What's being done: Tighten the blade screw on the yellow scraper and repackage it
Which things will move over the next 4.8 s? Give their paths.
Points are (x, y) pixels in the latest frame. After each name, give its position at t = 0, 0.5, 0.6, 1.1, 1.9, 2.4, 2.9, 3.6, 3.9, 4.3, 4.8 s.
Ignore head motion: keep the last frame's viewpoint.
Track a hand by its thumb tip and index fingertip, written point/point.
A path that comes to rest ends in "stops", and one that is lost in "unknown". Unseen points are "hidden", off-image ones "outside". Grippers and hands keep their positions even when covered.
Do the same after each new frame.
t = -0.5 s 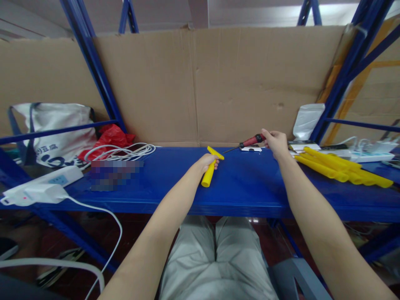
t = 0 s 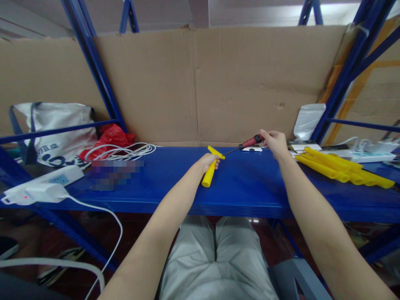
right hand: (258, 129)/(258, 137) (258, 129)/(258, 137) (258, 129)/(260, 138) (254, 132)/(254, 135) (255, 128)/(261, 136) (253, 129)/(255, 133) (253, 134)/(252, 129) (250, 134)/(255, 133) (252, 130)/(258, 136) (254, 128)/(259, 135) (254, 128)/(254, 135)

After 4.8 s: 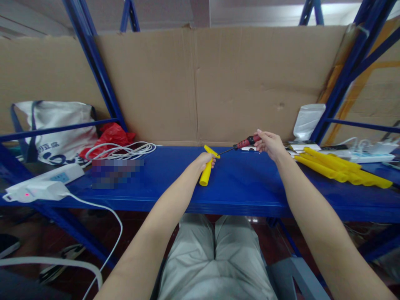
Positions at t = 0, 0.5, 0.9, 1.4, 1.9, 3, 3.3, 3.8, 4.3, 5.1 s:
right hand: (254, 127)/(254, 135) (255, 129)/(262, 136) (255, 127)/(257, 132) (256, 127)/(259, 134) (257, 127)/(262, 135) (257, 128)/(263, 134) (258, 126)/(260, 134) (257, 127)/(264, 135) (257, 126)/(261, 133) (259, 127)/(260, 134)

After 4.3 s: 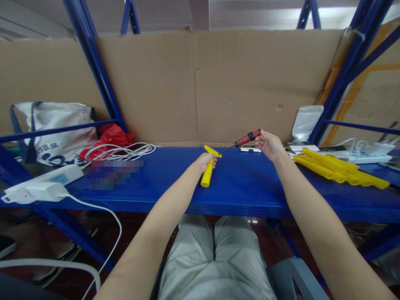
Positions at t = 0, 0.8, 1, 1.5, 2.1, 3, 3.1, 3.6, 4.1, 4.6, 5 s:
red and black screwdriver: (242, 142) (243, 142) (242, 142) (244, 145) (242, 143) (244, 148) (244, 147) (244, 150) (242, 151) stops
left hand: (220, 154)/(220, 154) (219, 155)/(220, 156) (218, 154)/(220, 156) (219, 155)/(220, 156) (219, 154)/(220, 156) (219, 155)/(219, 156) (219, 155)/(219, 156) (219, 156)/(219, 156) (216, 159)/(218, 158) (213, 162)/(208, 160) (210, 157)/(204, 156)
right hand: (256, 127)/(260, 134) (258, 128)/(259, 135) (255, 128)/(260, 135) (255, 131)/(262, 137) (254, 128)/(259, 136) (255, 135)/(259, 142) (255, 136)/(259, 142) (254, 139)/(258, 145) (254, 142)/(256, 147) (251, 144)/(253, 149) (251, 145)/(252, 151)

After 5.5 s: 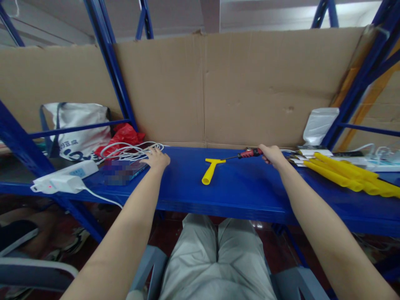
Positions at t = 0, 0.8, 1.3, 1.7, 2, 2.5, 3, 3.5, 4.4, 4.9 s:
yellow T-shaped scraper: (211, 170) (211, 170) (204, 165) (210, 161) (213, 167) (214, 167) (221, 163) (223, 163) (228, 158) (227, 158)
red and black screwdriver: (246, 154) (247, 153) (253, 153) (244, 162) (241, 165) stops
left hand: (165, 154)/(156, 147) (206, 156)/(202, 161) (212, 158)/(212, 158) (215, 157)/(216, 150) (218, 165)/(221, 159) (218, 165)/(222, 160) (222, 165)/(226, 160) (223, 165)/(228, 160) (226, 162)/(232, 159) (226, 160)/(232, 157)
right hand: (259, 147)/(260, 153) (258, 146)/(260, 150) (266, 145)/(268, 148) (252, 154)/(258, 162) (263, 157)/(262, 161) (267, 161)/(263, 156) (265, 159)/(263, 156) (261, 162)/(261, 163) (240, 155)/(240, 157) (238, 154)/(239, 153)

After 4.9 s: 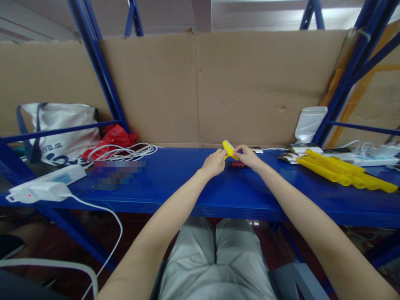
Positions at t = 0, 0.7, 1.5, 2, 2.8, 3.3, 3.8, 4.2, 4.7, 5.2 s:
yellow T-shaped scraper: (223, 157) (223, 156) (216, 163) stops
left hand: (221, 160)/(227, 156) (222, 160)/(229, 152) (222, 155)/(223, 142) (224, 154)/(223, 145) (225, 155)/(222, 146) (225, 157)/(222, 148) (221, 155)/(218, 148) (222, 155)/(218, 147) (222, 155)/(219, 147) (224, 157)/(222, 148)
right hand: (234, 153)/(235, 152) (233, 152)/(236, 147) (265, 158)/(261, 156) (264, 157)/(260, 153) (263, 157)/(260, 153) (260, 156)/(257, 156) (257, 159)/(257, 159) (257, 159)/(255, 161) (258, 160)/(254, 161) (232, 147)/(234, 143)

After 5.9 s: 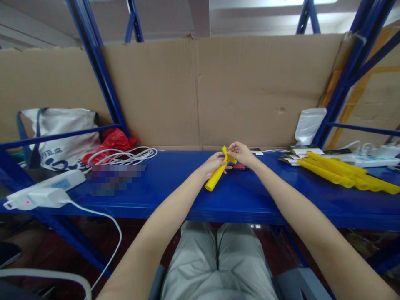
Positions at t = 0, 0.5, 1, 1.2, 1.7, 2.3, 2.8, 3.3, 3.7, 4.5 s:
red and black screwdriver: (238, 167) (238, 167) (238, 167) (238, 167) (238, 166) (236, 153) (248, 148) (246, 142) (245, 143) (240, 143)
left hand: (227, 163)/(227, 152) (228, 164)/(227, 153) (228, 161)/(226, 150) (222, 159)/(219, 149) (217, 161)/(213, 151) (216, 162)/(214, 154) (219, 163)/(217, 155) (221, 164)/(219, 155) (223, 164)/(222, 156) (219, 165)/(222, 158)
right hand: (227, 153)/(229, 150) (226, 151)/(229, 150) (225, 149)/(227, 153) (228, 155)/(230, 151) (243, 172)/(248, 170) (239, 145)/(247, 151) (254, 130)/(258, 137) (259, 125)/(261, 134) (257, 126)/(259, 135) (250, 131)/(253, 133)

